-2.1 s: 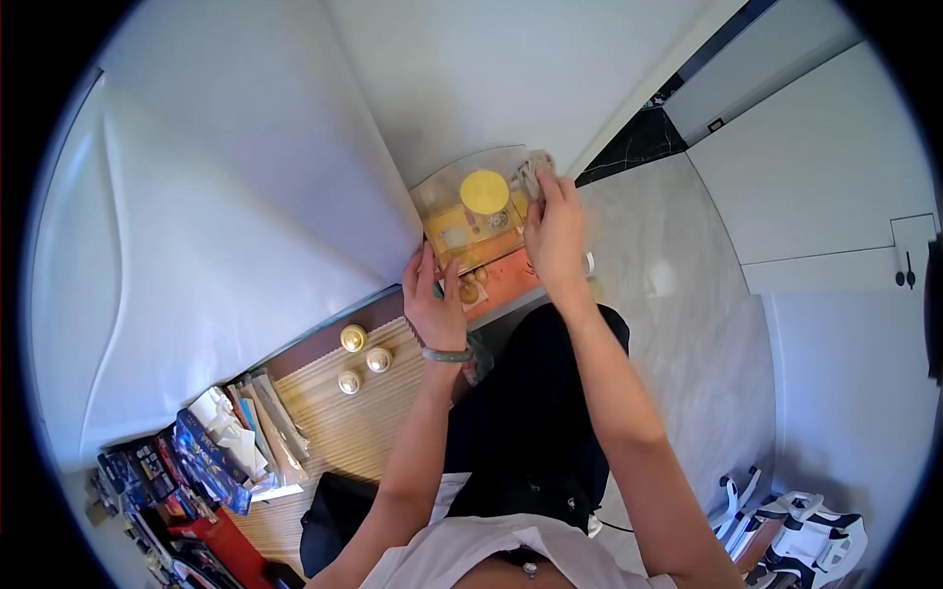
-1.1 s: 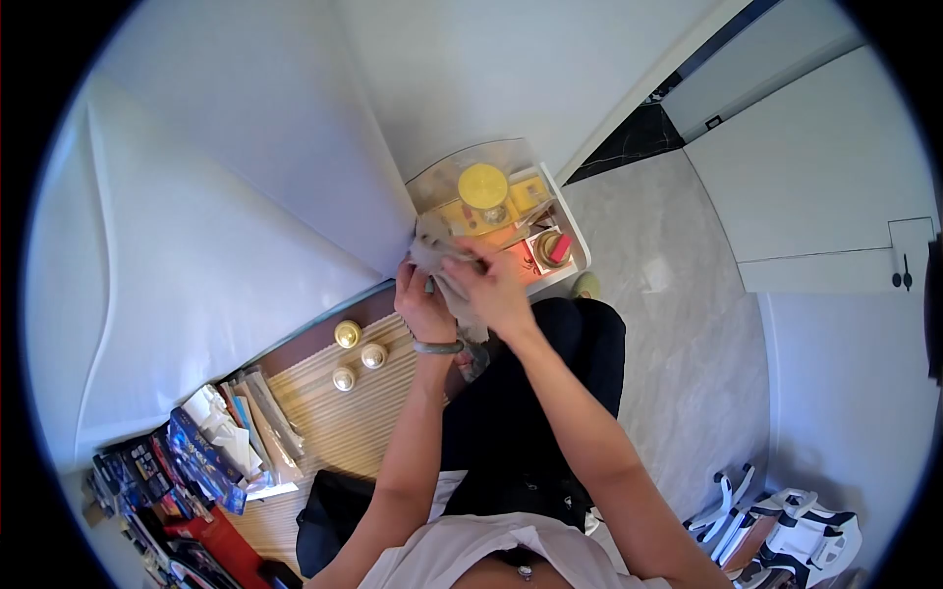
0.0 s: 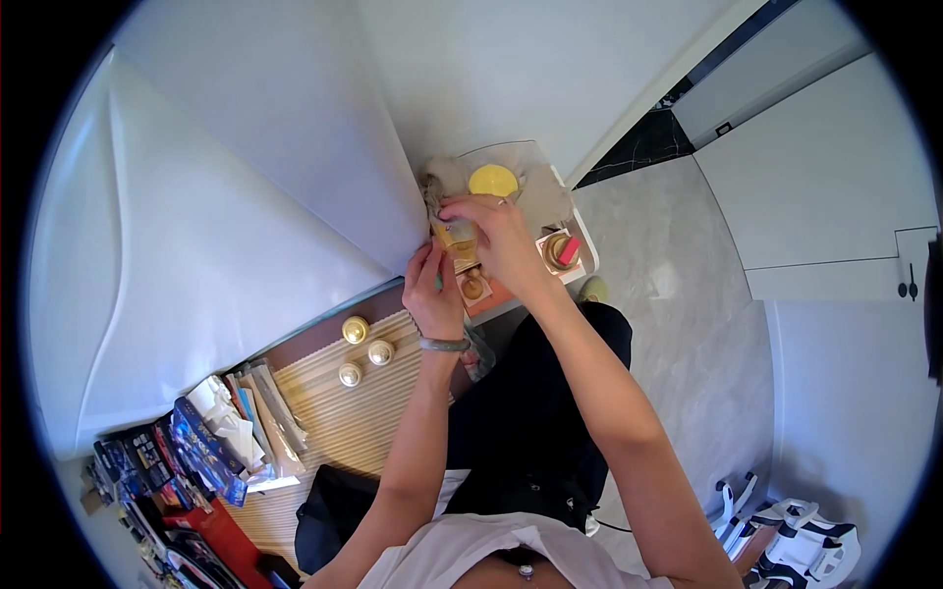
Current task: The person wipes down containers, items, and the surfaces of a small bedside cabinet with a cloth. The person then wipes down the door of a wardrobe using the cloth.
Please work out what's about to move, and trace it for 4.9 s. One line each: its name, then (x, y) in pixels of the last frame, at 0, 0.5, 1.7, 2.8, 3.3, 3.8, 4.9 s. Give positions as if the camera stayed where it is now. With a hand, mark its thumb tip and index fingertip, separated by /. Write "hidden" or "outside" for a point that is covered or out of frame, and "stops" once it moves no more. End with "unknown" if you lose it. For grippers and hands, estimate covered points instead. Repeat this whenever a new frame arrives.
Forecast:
grey cleaning cloth: (442, 188) (483, 245) (441, 178) (453, 249) (444, 205) (471, 146) (434, 262)
right hand: (480, 227)/(451, 210) (508, 243)/(484, 217) (481, 201)/(451, 167) (472, 237)/(463, 214) (468, 247)/(447, 211) (496, 191)/(473, 159) (455, 282)/(457, 243)

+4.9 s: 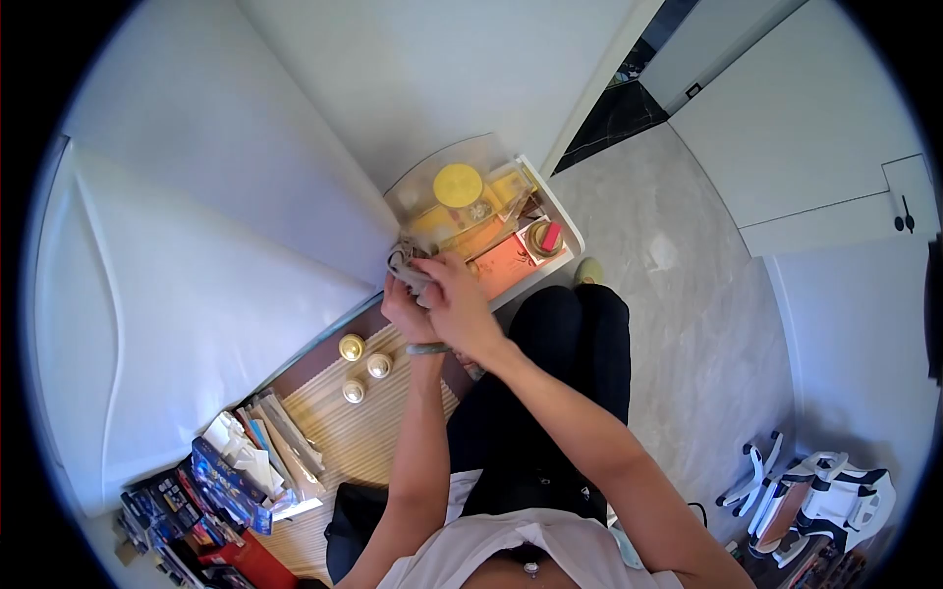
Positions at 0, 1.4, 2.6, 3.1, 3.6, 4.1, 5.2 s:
grey cleaning cloth: (410, 269) (533, 242) (423, 267) (474, 254) (479, 261) (450, 214) (460, 167)
right hand: (433, 285)/(428, 247) (549, 218)/(565, 211) (437, 259)/(435, 247) (494, 237)/(495, 224) (493, 247)/(493, 230) (477, 229)/(461, 191) (491, 169)/(491, 136)

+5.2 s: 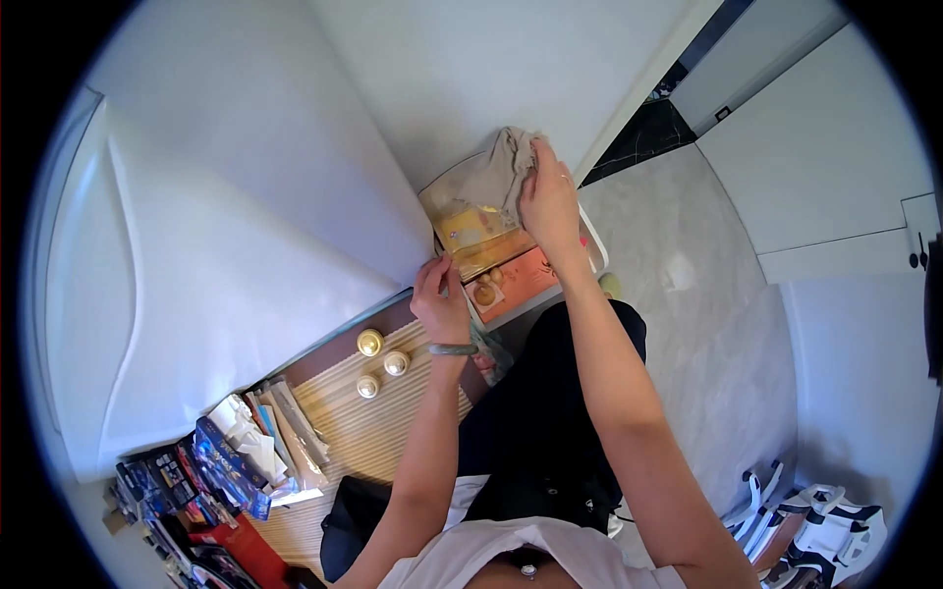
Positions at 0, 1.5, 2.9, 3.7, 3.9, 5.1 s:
grey cleaning cloth: (498, 174) (483, 242) (488, 199) (501, 201) (543, 170) (478, 284)
yellow-gold lidded jar: (370, 343) (370, 343) (371, 342) (388, 339) stops
left hand: (451, 266)/(445, 260) (455, 285)/(448, 267) (388, 339)/(366, 318) (399, 339)/(377, 321) (402, 342)/(377, 325) (407, 345)/(386, 324)
right hand: (528, 179)/(531, 145) (480, 260)/(485, 250) (511, 237)/(488, 214) (534, 227)/(522, 205) (556, 204)/(558, 181) (481, 278)/(499, 267)

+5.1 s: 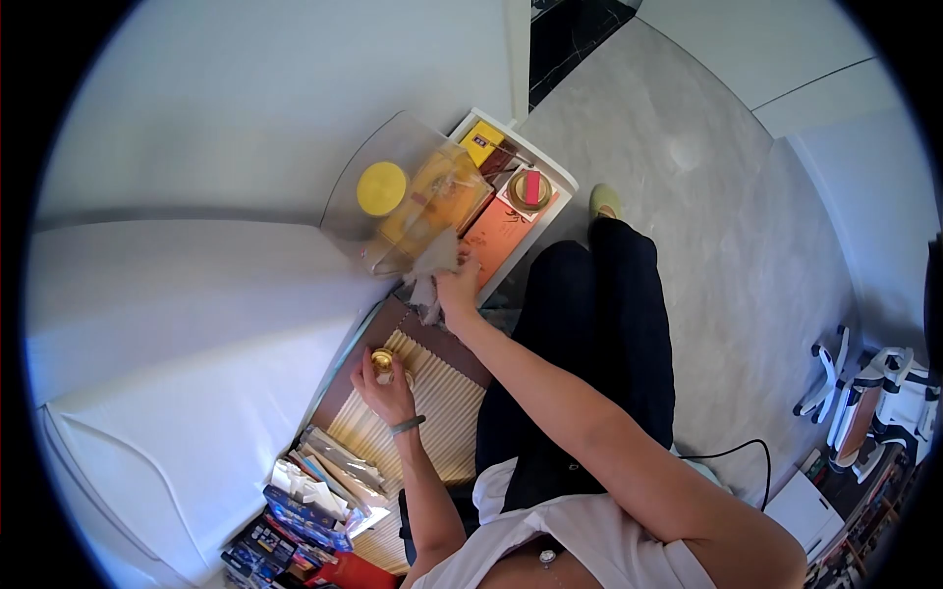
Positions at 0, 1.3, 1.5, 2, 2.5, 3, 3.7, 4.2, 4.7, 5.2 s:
grey cleaning cloth: (432, 274) (477, 336) (456, 347) (517, 209) (504, 248) (506, 316) (512, 303) (505, 298) (559, 247) (484, 97)
yellow-gold lidded jar: (383, 361) (359, 180) stops
pale gold lidded jar: (396, 379) (396, 379) (397, 378) (402, 182) stops
pale gold lidded jar: (377, 410) (377, 410) (379, 405) (370, 242) (373, 218) stops
left hand: (393, 359)/(366, 348) (372, 391)/(354, 377) (389, 408)/(363, 393) (388, 259)/(342, 240) (448, 270)/(399, 243) (490, 304)/(475, 287) (502, 296)/(485, 282) (506, 290)/(485, 274) (540, 283)/(527, 260) (455, 301)/(446, 298)
right hand: (431, 266)/(446, 246) (421, 368)/(403, 337) (411, 396)/(385, 367) (401, 207)/(408, 160) (490, 205)/(498, 180) (539, 212)/(544, 217) (535, 190)/(546, 182) (535, 194)/(545, 178) (560, 233)/(563, 209) (486, 99)/(477, 89)

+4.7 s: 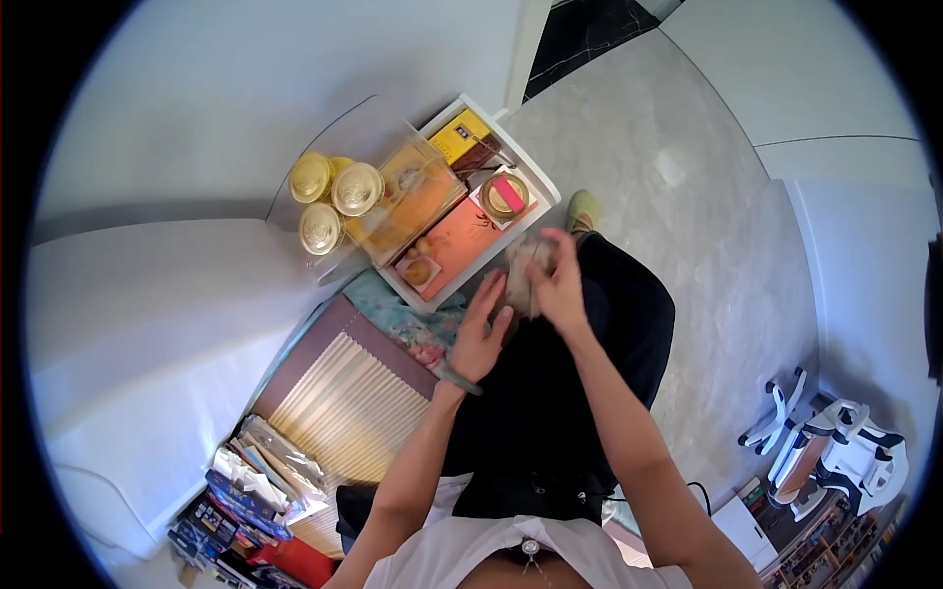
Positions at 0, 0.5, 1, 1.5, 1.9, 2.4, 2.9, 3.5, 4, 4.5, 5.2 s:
grey cleaning cloth: (528, 271) (476, 88) (509, 136) (553, 177) (572, 237) (557, 200) (538, 227) (500, 252) (462, 284) (513, 242) (452, 321)
left hand: (500, 307)/(490, 279) (408, 308)/(399, 304) (410, 305)/(405, 307) (410, 306)/(406, 307) (408, 307)/(408, 309) (408, 310)/(408, 309) (409, 310)/(408, 309) (410, 315)/(409, 312) (410, 313)/(410, 311) (409, 311)/(408, 312) (439, 332)/(432, 314)
right hand: (531, 256)/(539, 230) (478, 91)/(470, 77) (524, 143)/(502, 129) (564, 190)/(544, 173) (585, 228)/(567, 214) (562, 203)/(560, 189) (539, 225)/(540, 207) (486, 283)/(483, 249) (456, 306)/(448, 285) (522, 234)/(521, 227) (456, 308)/(449, 295)

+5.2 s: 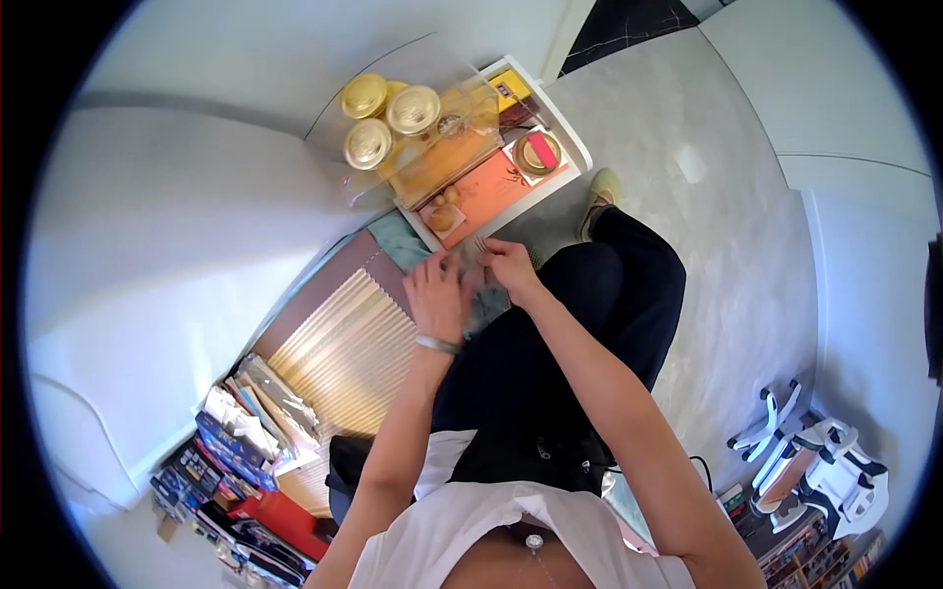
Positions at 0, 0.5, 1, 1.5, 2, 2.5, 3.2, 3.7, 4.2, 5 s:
grey cleaning cloth: (474, 269) (428, 248) (433, 254) (450, 276) (459, 269) (456, 246) (465, 243) (386, 194) (373, 164) (434, 228)
left hand: (461, 277)/(456, 259) (411, 243)/(406, 220) (414, 241)/(416, 224) (434, 258)/(432, 253) (433, 226)/(421, 234) (430, 218)/(423, 233) (440, 219)/(435, 228) (399, 210)/(385, 196) (396, 179)/(394, 156) (453, 256)/(447, 232)
right hand: (479, 259)/(472, 246) (452, 261)/(440, 263) (453, 264)/(438, 270) (454, 263)/(443, 270) (572, 161)/(588, 144) (574, 158)/(580, 145) (576, 151)/(576, 136) (597, 187)/(596, 170) (595, 235)/(592, 219) (594, 239)/(592, 224)

